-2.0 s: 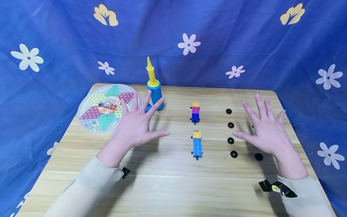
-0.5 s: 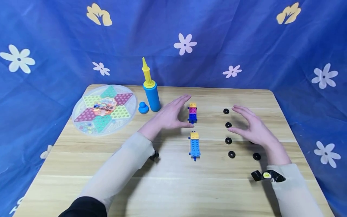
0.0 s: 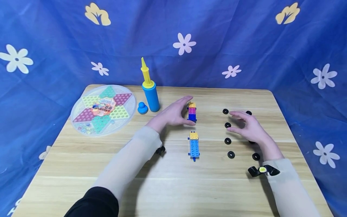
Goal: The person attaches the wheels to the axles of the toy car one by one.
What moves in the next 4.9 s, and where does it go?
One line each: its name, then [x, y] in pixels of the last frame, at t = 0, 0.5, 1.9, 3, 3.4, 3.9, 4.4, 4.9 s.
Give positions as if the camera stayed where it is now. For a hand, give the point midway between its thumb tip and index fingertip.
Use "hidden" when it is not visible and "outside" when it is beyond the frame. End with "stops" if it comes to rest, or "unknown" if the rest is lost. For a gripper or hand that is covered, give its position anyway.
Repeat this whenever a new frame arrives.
yellow, pink and blue toy block car: [192, 113] [192, 113] [192, 111] [191, 121] [192, 125] [192, 125] [193, 125] [195, 127]
black toy wheel: [228, 125] [228, 125] [230, 119] [214, 127] [209, 131] [204, 133] [203, 135] [204, 137]
left hand: [185, 109] [186, 110] [186, 109] [187, 119] [187, 125] [188, 125] [189, 126] [190, 128]
right hand: [221, 121] [219, 124] [220, 120] [207, 130] [201, 134] [197, 135] [195, 137] [195, 138]

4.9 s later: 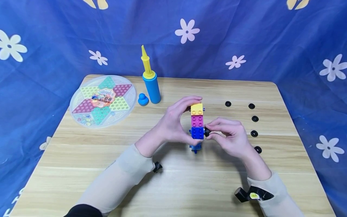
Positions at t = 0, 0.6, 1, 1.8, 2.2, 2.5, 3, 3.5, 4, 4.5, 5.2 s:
black toy wheel: [207, 132] [206, 133] [206, 131] [206, 130] [207, 130] [208, 133] [207, 136] [209, 135] [207, 134] [204, 134] [200, 132]
left hand: [192, 122] [193, 122] [193, 121] [193, 120] [194, 121] [194, 122] [194, 124] [197, 121] [197, 114] [197, 113] [190, 111]
right hand: [197, 133] [197, 133] [198, 133] [198, 133] [198, 129] [196, 126] [197, 131] [200, 128] [199, 129] [197, 128] [218, 122]

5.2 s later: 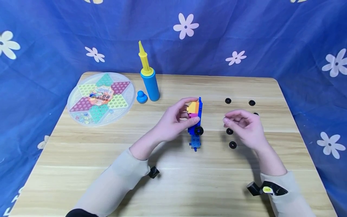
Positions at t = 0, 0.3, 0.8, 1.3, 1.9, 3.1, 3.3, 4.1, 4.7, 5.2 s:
yellow, pink and blue toy block car: [195, 116] [193, 117] [192, 117] [191, 117] [192, 118] [197, 120] [199, 120] stops
black toy wheel: [199, 131] [198, 131] [196, 131] [195, 132] [197, 133] [201, 136] [202, 136] [203, 137] stops
black toy wheel: [256, 115] [256, 115] [256, 115] [257, 116] [257, 109] [236, 121] [230, 120] [211, 119] stops
left hand: [190, 109] [188, 110] [186, 110] [186, 110] [187, 111] [192, 114] [193, 114] [195, 115] [195, 116] [194, 118]
right hand: [218, 120] [233, 114] [247, 110] [246, 115] [245, 109] [218, 115] [212, 116] [197, 116] stops

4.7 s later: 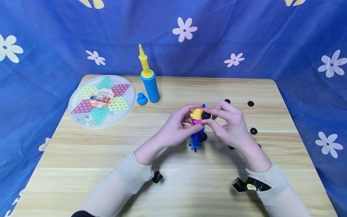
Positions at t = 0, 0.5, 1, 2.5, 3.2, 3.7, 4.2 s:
black toy wheel: [206, 116] [206, 116] [205, 119] [206, 122] [206, 122] [207, 123] [204, 124]
right hand: [195, 117] [194, 116] [194, 119] [194, 122] [195, 122] [197, 123] [200, 121]

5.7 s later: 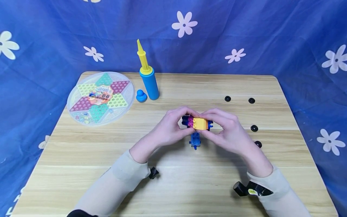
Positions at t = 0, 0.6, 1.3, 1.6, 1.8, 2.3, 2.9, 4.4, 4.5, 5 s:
yellow, pink and blue toy block car: [196, 123] [200, 116] [198, 117] [197, 117] [195, 117] [190, 116] stops
black toy wheel: [228, 99] [228, 99] [228, 99] [228, 99] [228, 99] [228, 99] [228, 99] [228, 98] [229, 97] [220, 100]
left hand: [188, 123] [185, 113] [186, 107] [188, 107] [186, 107] [183, 105] [180, 106] stops
right hand: [190, 125] [195, 125] [191, 131] [189, 132] [188, 133] [198, 127] [214, 110] [219, 97] [218, 96] [211, 101]

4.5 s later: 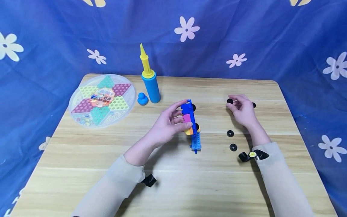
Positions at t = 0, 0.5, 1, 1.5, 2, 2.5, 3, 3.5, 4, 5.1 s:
yellow, pink and blue toy block car: [189, 118] [190, 118] [191, 116] [192, 116] [194, 115] [194, 114] [193, 115] [196, 115] [196, 113] [196, 120]
black toy wheel: [194, 107] [195, 106] [196, 105] [197, 104] [199, 104] [199, 104] [200, 103] [201, 102] [202, 101] [204, 107]
black toy wheel: [230, 101] [221, 105] [217, 111] [206, 122] [201, 127] [202, 126] [201, 127] [202, 128] [204, 127] [200, 136]
left hand: [181, 111] [183, 111] [183, 110] [185, 109] [187, 108] [187, 108] [186, 109] [188, 109] [189, 110] [190, 111]
right hand: [220, 100] [212, 105] [206, 111] [195, 124] [188, 129] [189, 128] [188, 129] [189, 130] [192, 129] [189, 138]

